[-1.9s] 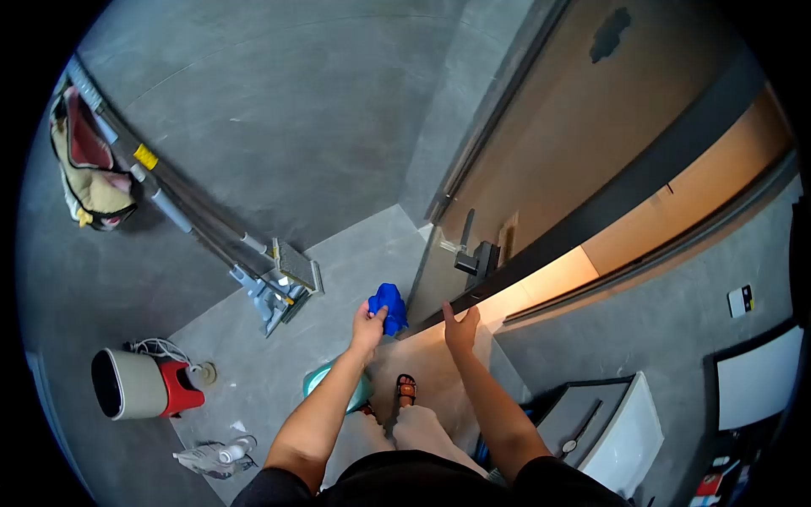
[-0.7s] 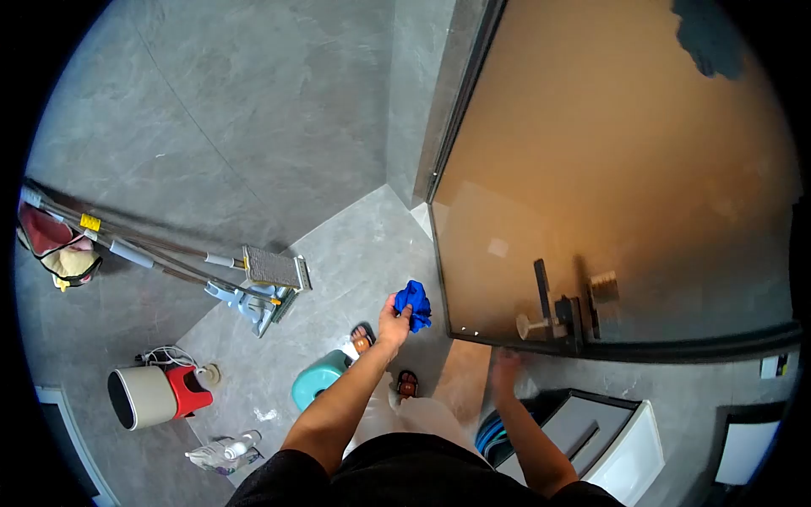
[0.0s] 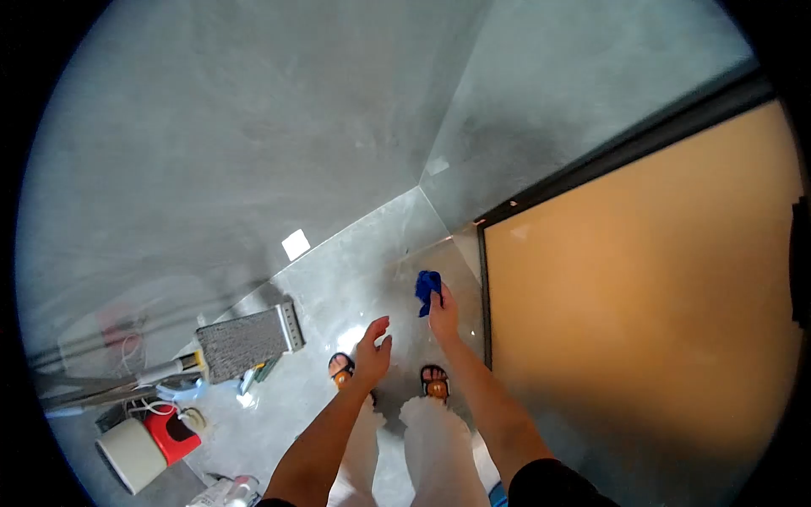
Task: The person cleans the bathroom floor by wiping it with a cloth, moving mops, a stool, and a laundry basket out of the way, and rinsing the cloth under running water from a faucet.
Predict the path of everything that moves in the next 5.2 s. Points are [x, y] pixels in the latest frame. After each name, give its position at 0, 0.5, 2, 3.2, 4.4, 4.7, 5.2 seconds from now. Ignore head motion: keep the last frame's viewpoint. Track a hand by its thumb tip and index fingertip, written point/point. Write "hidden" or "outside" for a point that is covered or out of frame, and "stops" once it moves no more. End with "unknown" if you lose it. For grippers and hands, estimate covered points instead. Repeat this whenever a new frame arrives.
blue cloth: [428, 290] [425, 225] [432, 226] [377, 250] [330, 320] [386, 252] [408, 263]
left hand: [389, 338]/[386, 318] [379, 288]/[377, 271] [368, 278]/[367, 269] [336, 323]/[331, 314] [329, 343]/[325, 335] [336, 339]/[332, 331] [346, 334]/[344, 326]
right hand: [430, 294]/[433, 281] [410, 234]/[420, 217] [424, 240]/[427, 222] [379, 266]/[369, 256] [342, 336]/[327, 333] [390, 266]/[383, 251] [408, 279]/[405, 262]

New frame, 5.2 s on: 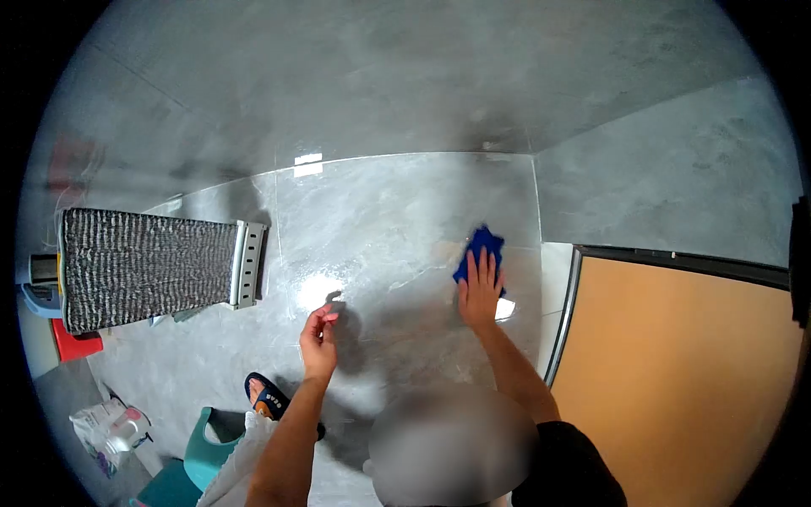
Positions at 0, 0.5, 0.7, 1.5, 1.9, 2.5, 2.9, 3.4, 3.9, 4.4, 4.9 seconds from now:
blue cloth: [482, 257] [334, 237] [299, 305] hidden hidden hidden hidden hidden hidden hidden hidden
left hand: [329, 322]/[330, 307] [291, 338]/[289, 324] [284, 348]/[279, 333] [73, 348]/[66, 347] unknown
right hand: [464, 279]/[473, 252] [336, 267]/[321, 239] [324, 320]/[299, 313] unknown

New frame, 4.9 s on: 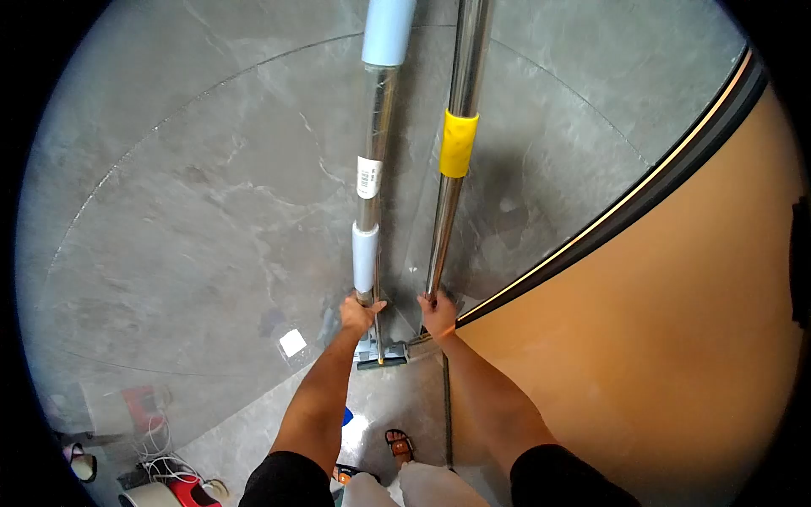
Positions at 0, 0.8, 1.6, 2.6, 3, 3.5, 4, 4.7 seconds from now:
flat mop with yellow collar: [451, 184] [460, 189] [450, 192] [479, 167] [479, 180] stops
light blue sponge mop: [369, 184] [291, 234] [284, 237] [348, 201] [392, 181] [391, 184] [407, 179] [417, 181]
long-handled green floor brush: [378, 311] [350, 314] [351, 311] [388, 309] [418, 285] [433, 289] [435, 293] [431, 286]
left hand: [382, 305]/[370, 300] [359, 325]/[349, 324] [359, 324]/[348, 322] [397, 315]/[390, 306] [421, 293]/[400, 280] [407, 305]/[386, 294] [418, 287]/[393, 269] [423, 288]/[402, 284]
right hand: [419, 297]/[428, 294] [417, 296]/[425, 291] [413, 289]/[423, 283] [432, 259]/[442, 254] [418, 288]/[419, 269] [429, 294]/[433, 286] [451, 279]/[459, 257] [429, 261]/[436, 261]

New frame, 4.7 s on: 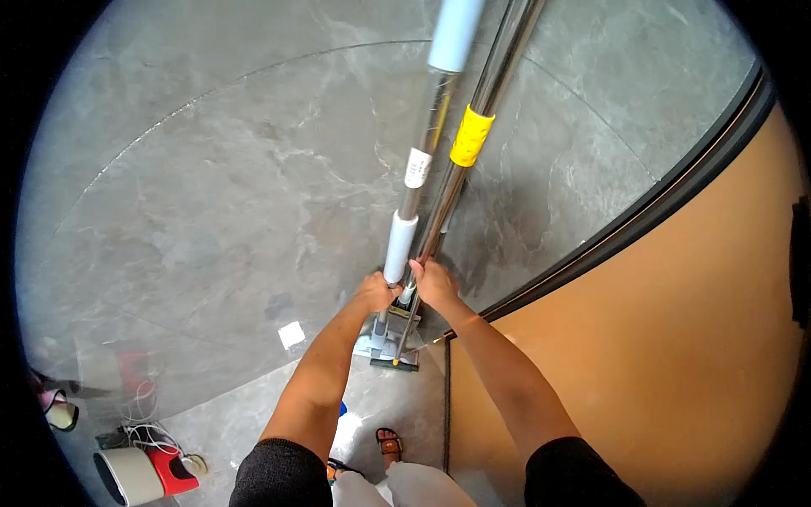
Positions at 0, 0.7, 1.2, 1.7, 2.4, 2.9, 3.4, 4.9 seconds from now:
blue cloth: [342, 409] [342, 409] [342, 409] [342, 409] [342, 409] [342, 409] [342, 409] [289, 387]
light blue sponge mop: [413, 188] [413, 194] [407, 194] [415, 196] [430, 206] [423, 311] stops
long-handled green floor brush: [417, 292] [422, 292] [400, 356] stops
left hand: [405, 290]/[387, 285] [406, 295]/[391, 291] [397, 301]/[387, 286] [393, 304]/[375, 283] [369, 351]/[355, 328] [319, 458]/[310, 446] [307, 453]/[301, 441] [269, 440]/[264, 434]
right hand: [411, 263]/[419, 265] [416, 272]/[435, 253] [416, 286]/[451, 265] [403, 291]/[439, 271] [405, 314]/[415, 310] [347, 437]/[346, 419] [320, 447]/[312, 433] [284, 410]/[278, 395]

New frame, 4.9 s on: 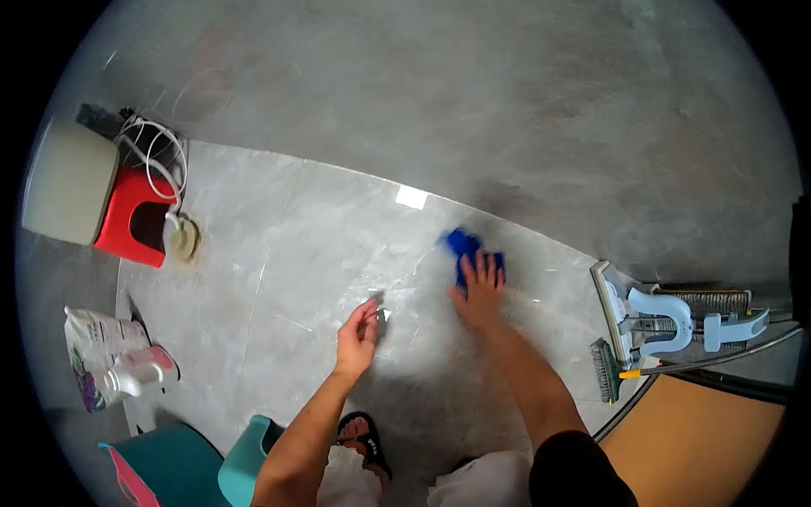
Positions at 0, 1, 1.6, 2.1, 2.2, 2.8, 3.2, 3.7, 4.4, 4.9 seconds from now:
blue cloth: [474, 257] [364, 281] [508, 247] [550, 290] [506, 345] [529, 339] [522, 368] [498, 368] [482, 361] [518, 400]
left hand: [375, 322]/[374, 302] [335, 313]/[333, 295] [387, 336]/[389, 321] [443, 338]/[448, 324] [451, 346]/[457, 332] [484, 353]/[491, 341] [445, 370]/[451, 361] [408, 390]/[415, 379] [428, 392]/[441, 380] [439, 417]/[453, 410]
right hand: [450, 289]/[467, 256] [373, 323]/[363, 286] [483, 280]/[499, 247] [521, 318]/[538, 288] [492, 375]/[501, 343] [506, 371]/[524, 338] [497, 403]/[514, 369] [485, 406]/[489, 376] [476, 395]/[485, 364] [494, 416]/[513, 394]

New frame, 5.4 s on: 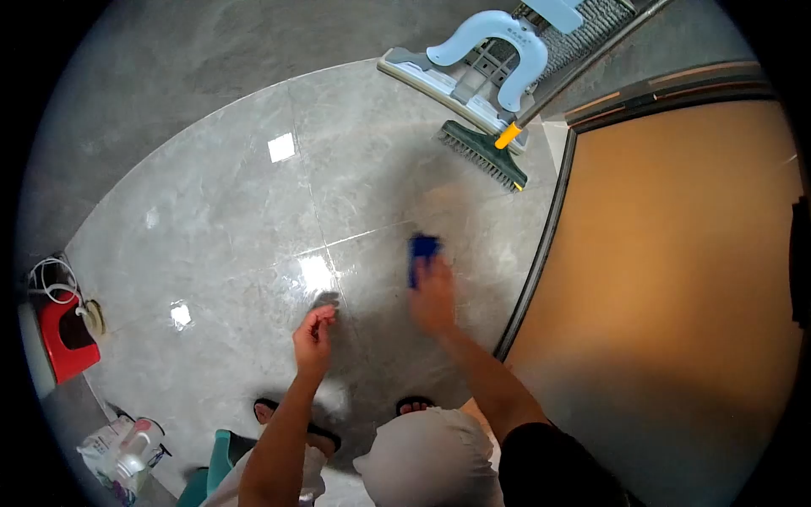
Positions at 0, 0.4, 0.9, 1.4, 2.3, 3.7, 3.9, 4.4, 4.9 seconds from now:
blue cloth: [424, 257] [450, 256] [403, 226] [320, 285] [217, 305] [140, 310] [179, 345] [217, 292] [262, 303]
left hand: [325, 318]/[332, 308] [322, 331]/[327, 320] [313, 347]/[317, 336] [291, 362]/[292, 351] [236, 353]/[241, 344] [171, 361]/[171, 353] [173, 365]/[174, 357] [195, 344]/[197, 336] [213, 341]/[216, 333]
right hand: [412, 286]/[422, 255] [429, 289]/[440, 259] [383, 265]/[393, 230] [342, 304]/[326, 279] [239, 299]/[218, 300] [155, 318]/[144, 312] [192, 339]/[179, 342] [231, 288]/[216, 286] [290, 313]/[259, 312]

